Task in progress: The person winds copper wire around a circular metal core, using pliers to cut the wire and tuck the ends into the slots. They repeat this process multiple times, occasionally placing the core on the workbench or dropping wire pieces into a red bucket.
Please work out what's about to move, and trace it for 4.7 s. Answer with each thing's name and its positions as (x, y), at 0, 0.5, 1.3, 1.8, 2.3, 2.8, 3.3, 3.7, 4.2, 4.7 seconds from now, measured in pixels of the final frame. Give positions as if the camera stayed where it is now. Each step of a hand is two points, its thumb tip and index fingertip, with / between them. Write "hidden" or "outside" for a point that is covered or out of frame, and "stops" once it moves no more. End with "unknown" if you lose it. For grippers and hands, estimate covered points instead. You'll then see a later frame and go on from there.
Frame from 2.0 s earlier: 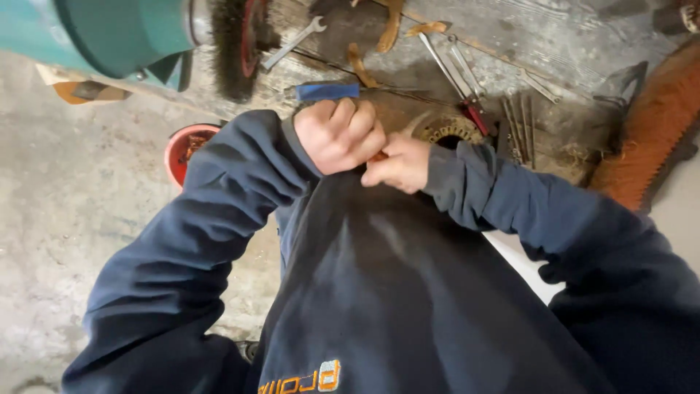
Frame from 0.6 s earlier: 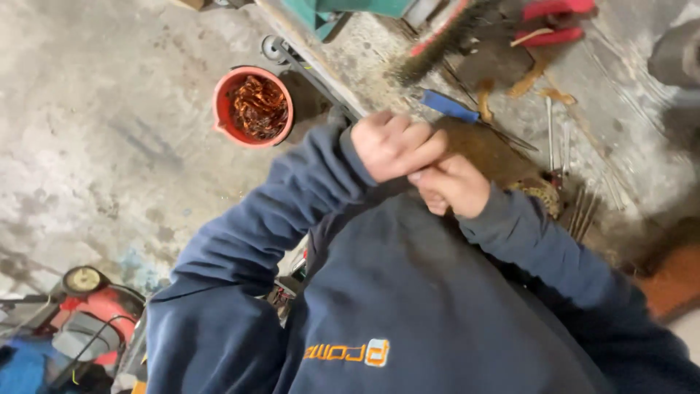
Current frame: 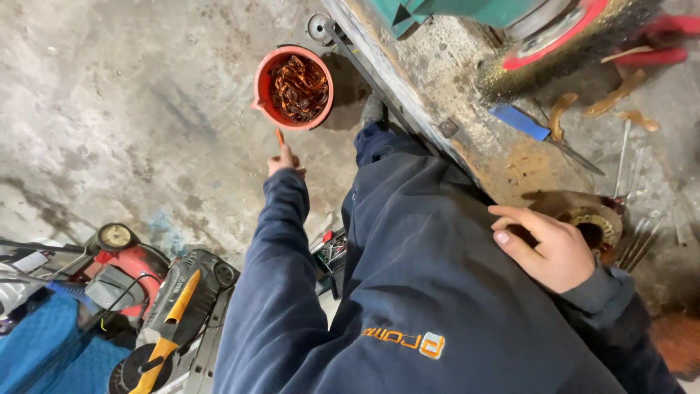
circular slotted metal stator core: (585, 228) (564, 219) (577, 254) (534, 246) (531, 247) (539, 226) (542, 227) (545, 233) (581, 247) (562, 244)
pliers with black and dark red handles: (675, 269) (675, 269) (664, 269) (659, 269) outside outside stops
long curved copper wire bundle: hidden (542, 225) (555, 275) (526, 260) (565, 262) (578, 290) (580, 309) (565, 288) (575, 267) (576, 275)
short curved copper wire bundle: hidden hidden hidden hidden hidden (617, 266) (628, 274) (641, 280) outside (666, 281)
left hand: (288, 146)/(285, 157) (396, 171)/(396, 162) (556, 253)/(590, 235) (596, 247)/(562, 241) (594, 232)/(565, 229) (567, 192)/(548, 189) (559, 191)/(550, 185) (558, 202)/(555, 191) (557, 272)/(613, 228) (571, 247)/(591, 222)
right hand: (499, 238)/(495, 210) (578, 251)/(580, 238) (562, 249)/(569, 271) (561, 252)/(561, 268) (587, 270)/(599, 297) (565, 290)/(576, 319) (566, 304)/(573, 326) (555, 288)/(563, 290) (575, 265)/(558, 265) (569, 270)/(562, 290)

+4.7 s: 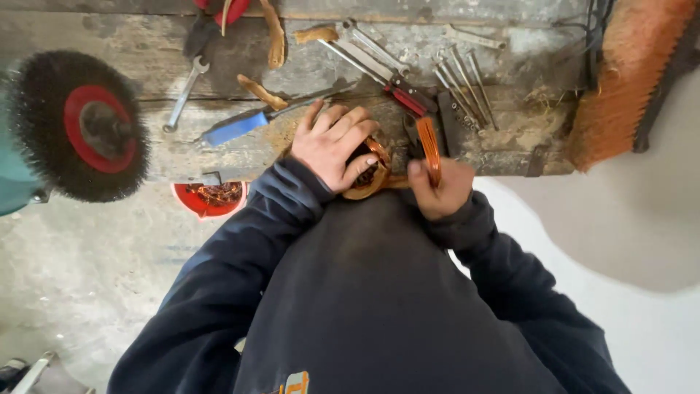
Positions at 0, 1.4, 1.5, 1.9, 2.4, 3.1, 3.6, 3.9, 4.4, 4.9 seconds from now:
circular slotted metal stator core: (361, 166) (356, 145) stops
long curved copper wire bundle: (427, 164) (429, 165) (419, 161) (396, 143) (397, 165) (387, 197) (417, 205) (374, 210) (372, 201) (355, 211)
curved tan insulation strip: hidden hidden hidden hidden (376, 181) (426, 163) (405, 60) (307, 28) stops
left hand: (377, 158)/(374, 123) (359, 222)/(381, 203) (334, 201)/(379, 191) (364, 192)/(364, 151) (346, 191)/(351, 175) (340, 193)/(346, 179) (340, 222)/(357, 205) (322, 214)/(338, 196) (327, 199)/(342, 185) (337, 208)/(348, 190)
right hand: (413, 167)/(428, 187) (421, 201)/(387, 175) (410, 197)/(377, 172) (378, 176)/(378, 148) (403, 219)/(409, 186) (411, 173)/(413, 167) (397, 55)/(398, 30) (398, 170)/(384, 134) (390, 210)/(392, 191) (369, 214)/(367, 199)

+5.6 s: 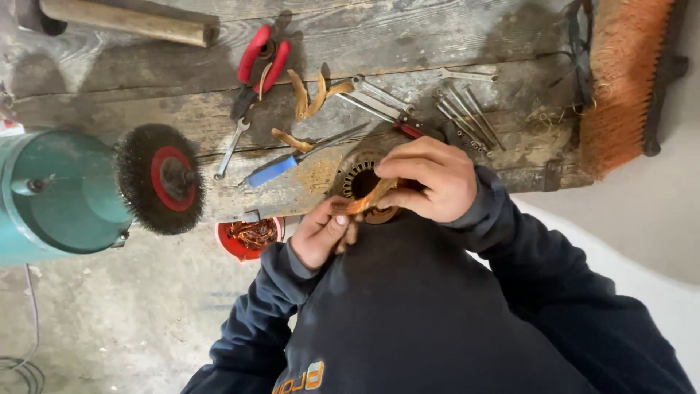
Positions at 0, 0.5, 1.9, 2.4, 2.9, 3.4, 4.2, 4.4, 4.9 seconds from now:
long curved copper wire bundle: (367, 201) (366, 201) (371, 206) (371, 195) (336, 219) (346, 220) (352, 224) (353, 232) (362, 264)
short tan insulation strip: (382, 190) (386, 192) (424, 258) (394, 117) (336, 120) stops
small tan insulation scrap: hidden hidden hidden (367, 194) (337, 216) (332, 176) (325, 107) stops
left hand: (343, 217)/(352, 211) (348, 227)/(343, 196) (340, 215)/(333, 197) (334, 221)/(337, 212) (340, 239)/(350, 227) (349, 232)/(367, 231) (334, 243)/(341, 231) (350, 249)/(352, 236) (377, 284)/(366, 236)
right hand: (380, 204)/(380, 170) (383, 204)/(389, 175) (438, 249)/(445, 247) (409, 121)/(401, 106) (347, 220)/(333, 210) (354, 218)/(352, 210) (370, 206)/(356, 150) (367, 263)/(361, 222) (357, 277)/(386, 258)

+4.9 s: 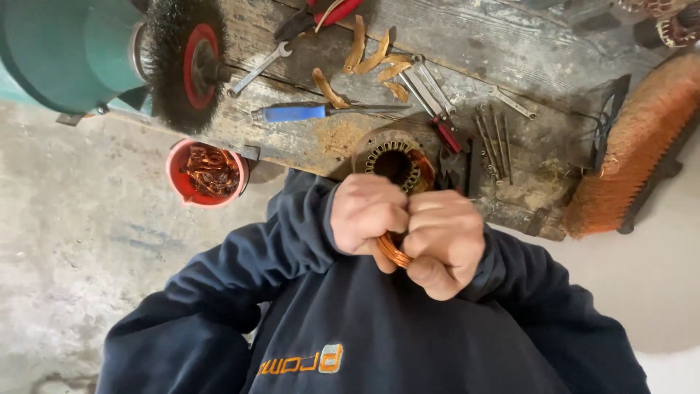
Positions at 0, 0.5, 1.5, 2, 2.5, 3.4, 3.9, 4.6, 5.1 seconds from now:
circular slotted metal stator core: (392, 161) (392, 161) (392, 161) (392, 161) (392, 161) (392, 161) (392, 161) (450, 148) (416, 175)
long curved copper wire bundle: (393, 251) (388, 245) (391, 195) (402, 180) (411, 242) (414, 194) (359, 188) (215, 171) hidden
short curved copper wire bundle: (422, 171) (422, 171) (422, 171) (422, 171) (422, 171) hidden hidden (483, 150) (436, 178)
wide bent tan insulation strip: hidden hidden hidden hidden hidden hidden hidden (453, 182) (416, 202)
left hand: (391, 276)/(399, 225) (399, 282)/(440, 215) (389, 200)/(387, 152) (385, 169)/(393, 142) (408, 259)/(411, 245) (380, 196)/(380, 186) (352, 192)/(352, 178) (228, 171)/(210, 168) (397, 164)/(399, 156)
right hand: (406, 262)/(421, 253) (424, 283)/(387, 198) (367, 220)/(409, 169) (375, 189)/(406, 179) (397, 266)/(434, 205) (398, 215)/(403, 189) (391, 202)/(364, 184) (471, 170)/(491, 140) (438, 175)/(429, 178)

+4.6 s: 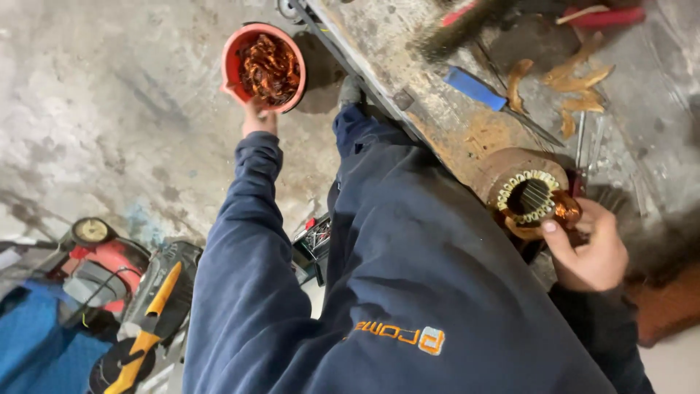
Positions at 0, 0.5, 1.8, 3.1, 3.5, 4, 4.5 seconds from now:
circular slotted metal stator core: (527, 195) (480, 204) (532, 233) (530, 220) stops
short curved copper wire bundle: (559, 211) (505, 216) (554, 229) (550, 198) (574, 246) (553, 247) (608, 273)
wide bent tan insulation strip: (525, 230) (472, 231) hidden (660, 260) (596, 95) stops
left hand: (274, 113)/(256, 100) (506, 195)/(513, 189) (531, 238)/(546, 206) (509, 196)/(513, 167) (517, 257)/(535, 209) (519, 279)/(531, 253) (579, 264)/(553, 247)
right hand: (544, 225)/(575, 206) (504, 215)/(489, 212) (526, 245)/(561, 226) (637, 257)/(633, 237) (564, 231)/(579, 182) (532, 246)/(507, 252) (616, 284)/(545, 250)

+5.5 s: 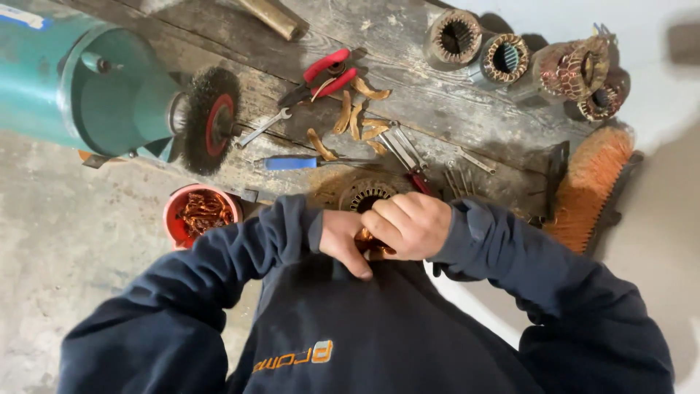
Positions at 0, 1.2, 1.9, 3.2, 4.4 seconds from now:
short curved copper wire bundle: (371, 241) (417, 200) (378, 214) (350, 229) (232, 202)
left hand: (365, 278)/(382, 261) (361, 205)/(357, 204) (285, 226)/(284, 220) (296, 228)/(292, 212) (266, 226)/(260, 223)
right hand: (371, 251)/(364, 214) (374, 232)/(382, 224) (331, 248)/(335, 248) (309, 243)/(322, 234) (311, 236)/(305, 216)

